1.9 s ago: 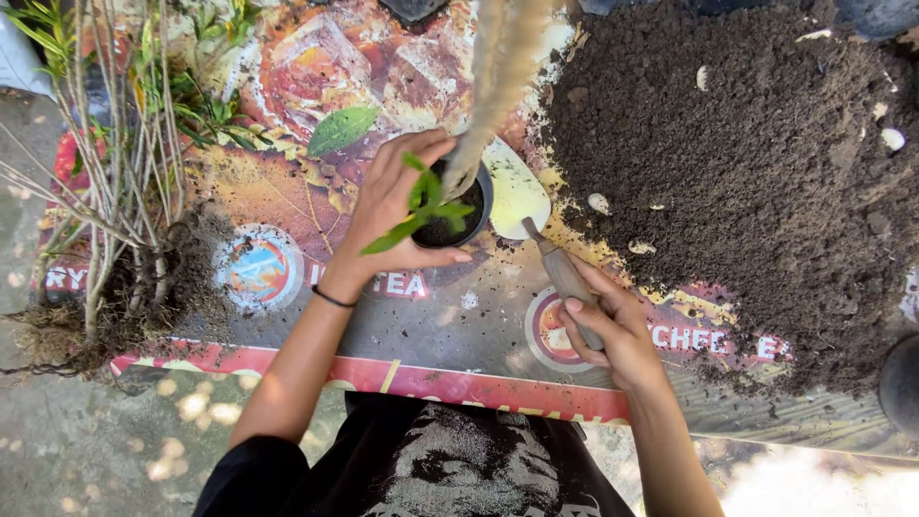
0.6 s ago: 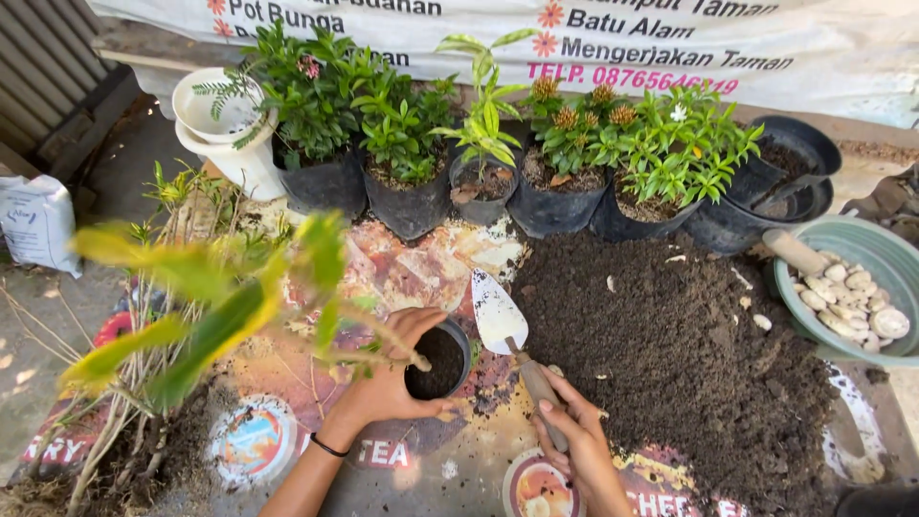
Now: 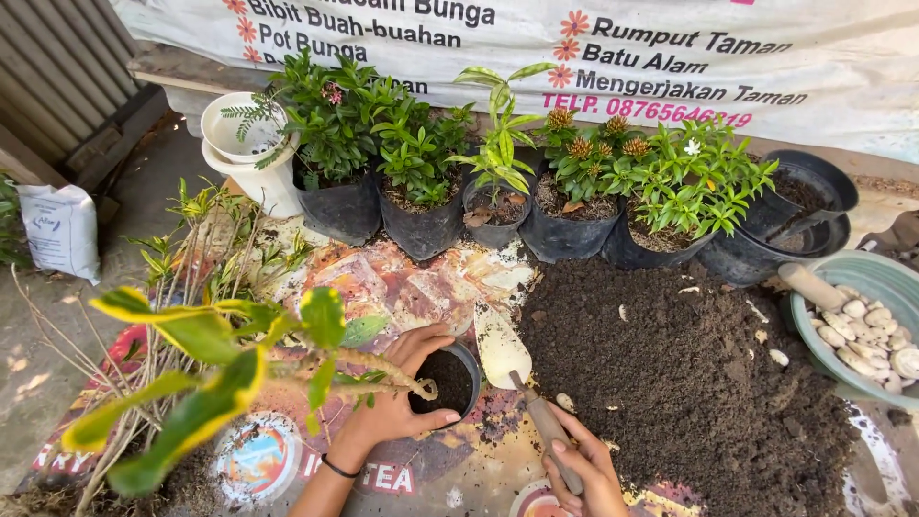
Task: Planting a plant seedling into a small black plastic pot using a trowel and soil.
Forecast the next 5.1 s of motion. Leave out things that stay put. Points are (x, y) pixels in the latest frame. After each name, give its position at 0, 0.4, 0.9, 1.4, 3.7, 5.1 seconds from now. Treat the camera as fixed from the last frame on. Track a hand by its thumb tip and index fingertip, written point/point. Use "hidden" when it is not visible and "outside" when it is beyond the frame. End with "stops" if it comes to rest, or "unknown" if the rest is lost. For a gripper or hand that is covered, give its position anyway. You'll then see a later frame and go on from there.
small black plastic pot: (442, 382) (444, 370) (448, 384) (441, 379) (456, 383) (464, 380)
metal garden trowel: (517, 382) (515, 375) (519, 378) (518, 377) outside (618, 422)
forked seedling with green leaves: (273, 371) (315, 333) (250, 323) (243, 317) (277, 290) (333, 251)
oblong white pebble: (564, 402) (564, 402) (564, 402) (564, 402) (564, 402) (560, 350)
left hand: (461, 420)/(453, 342) (482, 402)/(419, 327) (467, 422)/(454, 333) (467, 400)/(426, 327) (453, 379)/(455, 364) (451, 369)/(456, 330)
right hand: (552, 445)/(543, 407) (542, 444)/(538, 403) (549, 442)/(540, 404) (541, 441)/(538, 403) outside outside/(664, 442)

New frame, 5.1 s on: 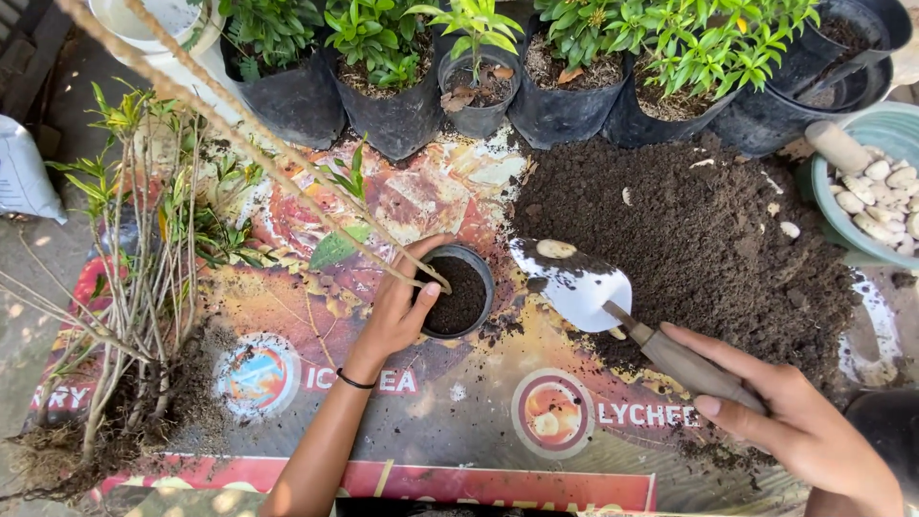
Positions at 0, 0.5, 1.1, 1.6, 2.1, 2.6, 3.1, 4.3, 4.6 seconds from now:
metal garden trowel: (620, 316) (620, 292) (586, 311) (612, 287) (554, 304) (578, 290) (526, 318) (572, 336) (581, 313)
forked seedling with green leaves: (280, 161) (304, 168) (317, 179) (317, 182) (304, 176) (251, 143) (233, 140) (221, 186) (227, 186)
oblong white pebble: (556, 248) (465, 293) stops
left hand: (438, 282)/(441, 239) (435, 280)/(443, 238) (427, 277)/(442, 235) (425, 282)/(441, 236) (422, 282)/(431, 238) (444, 310)/(405, 252) (477, 344)/(415, 258) (482, 333)/(410, 272) (486, 334)/(415, 270)
right hand: (702, 407)/(669, 331) (695, 380)/(673, 308) (697, 395)/(632, 340) (678, 390)/(672, 322) (594, 370)/(591, 334) (618, 382)/(619, 330) (533, 372)/(553, 333) (682, 357)/(671, 335) (700, 296)/(673, 290)

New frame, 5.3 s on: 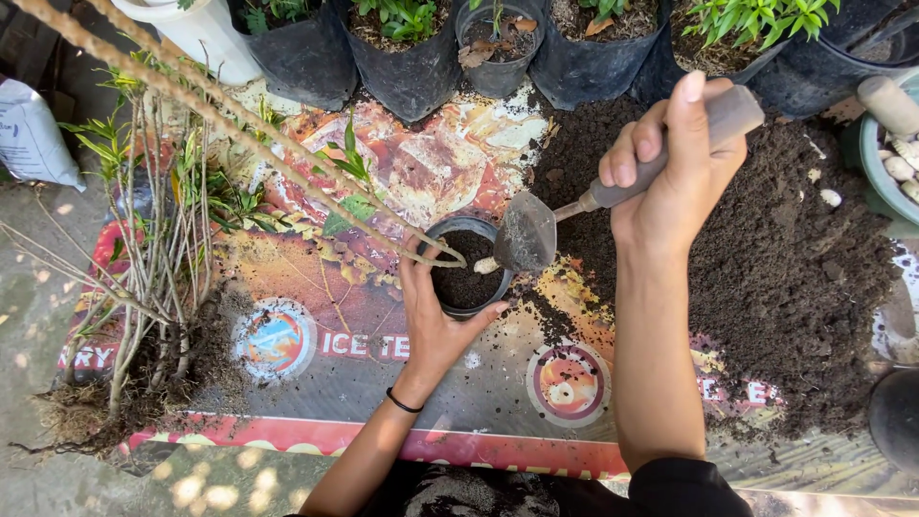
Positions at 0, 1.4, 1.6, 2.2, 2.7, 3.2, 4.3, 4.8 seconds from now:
small black plastic pot: (467, 267) (464, 265) (462, 263) (461, 262) (425, 249) (405, 257) stops
metal garden trowel: (574, 208) (552, 205) (554, 204) (557, 204) (624, 312) (654, 327) (646, 399) (707, 380)
forked seedling with green leaves: (258, 141) (262, 140) (259, 141) (257, 142) (289, 148) (252, 192) (259, 174) (268, 185)
oblong white pebble: (485, 266) hidden hidden hidden (450, 253) (430, 261) stops
left hand: (506, 306)/(435, 241) (504, 306)/(435, 240) (504, 303)/(435, 240) (503, 303)/(436, 238) (451, 283)/(390, 220) (425, 293)/(369, 211) (422, 297)/(386, 218) (427, 295)/(381, 214)
right hand: (707, 85)/(687, 116) (658, 80)/(645, 110) (667, 80)/(650, 113) (678, 76)/(658, 104) (757, 251)/(724, 272) (779, 342)/(757, 348) (789, 395)/(753, 399) (861, 420)/(823, 417)

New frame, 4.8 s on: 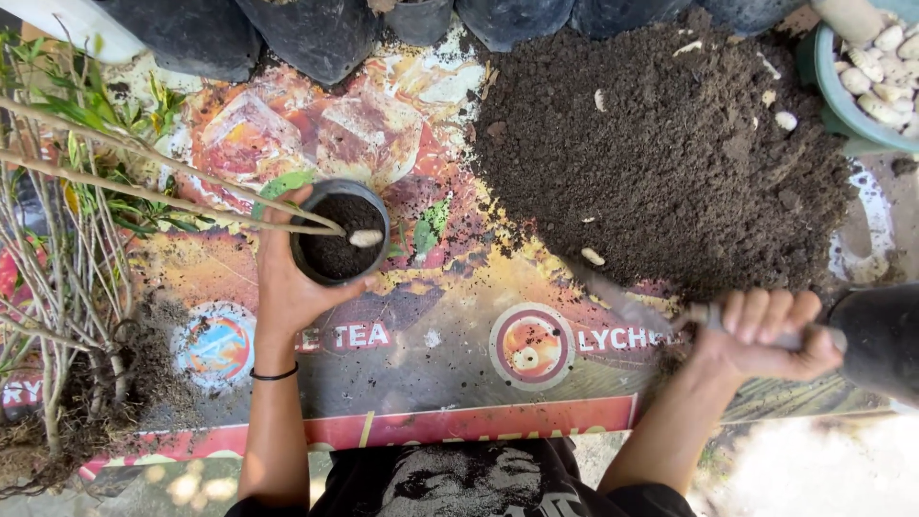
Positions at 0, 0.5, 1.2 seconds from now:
small black plastic pot: (339, 233) (409, 261) (417, 261)
metal garden trowel: (675, 316) (654, 321) (528, 181)
forked seedling with green leaves: (158, 175) (255, 141) (287, 148)
oblong white pebble: (365, 238) (427, 272) (431, 273)
left hand: (374, 271)/(305, 190) (418, 321)/(399, 204) (433, 324)/(402, 206)
right hand: (824, 337)/(787, 340) (790, 304)/(753, 319) (631, 48)/(615, 82)

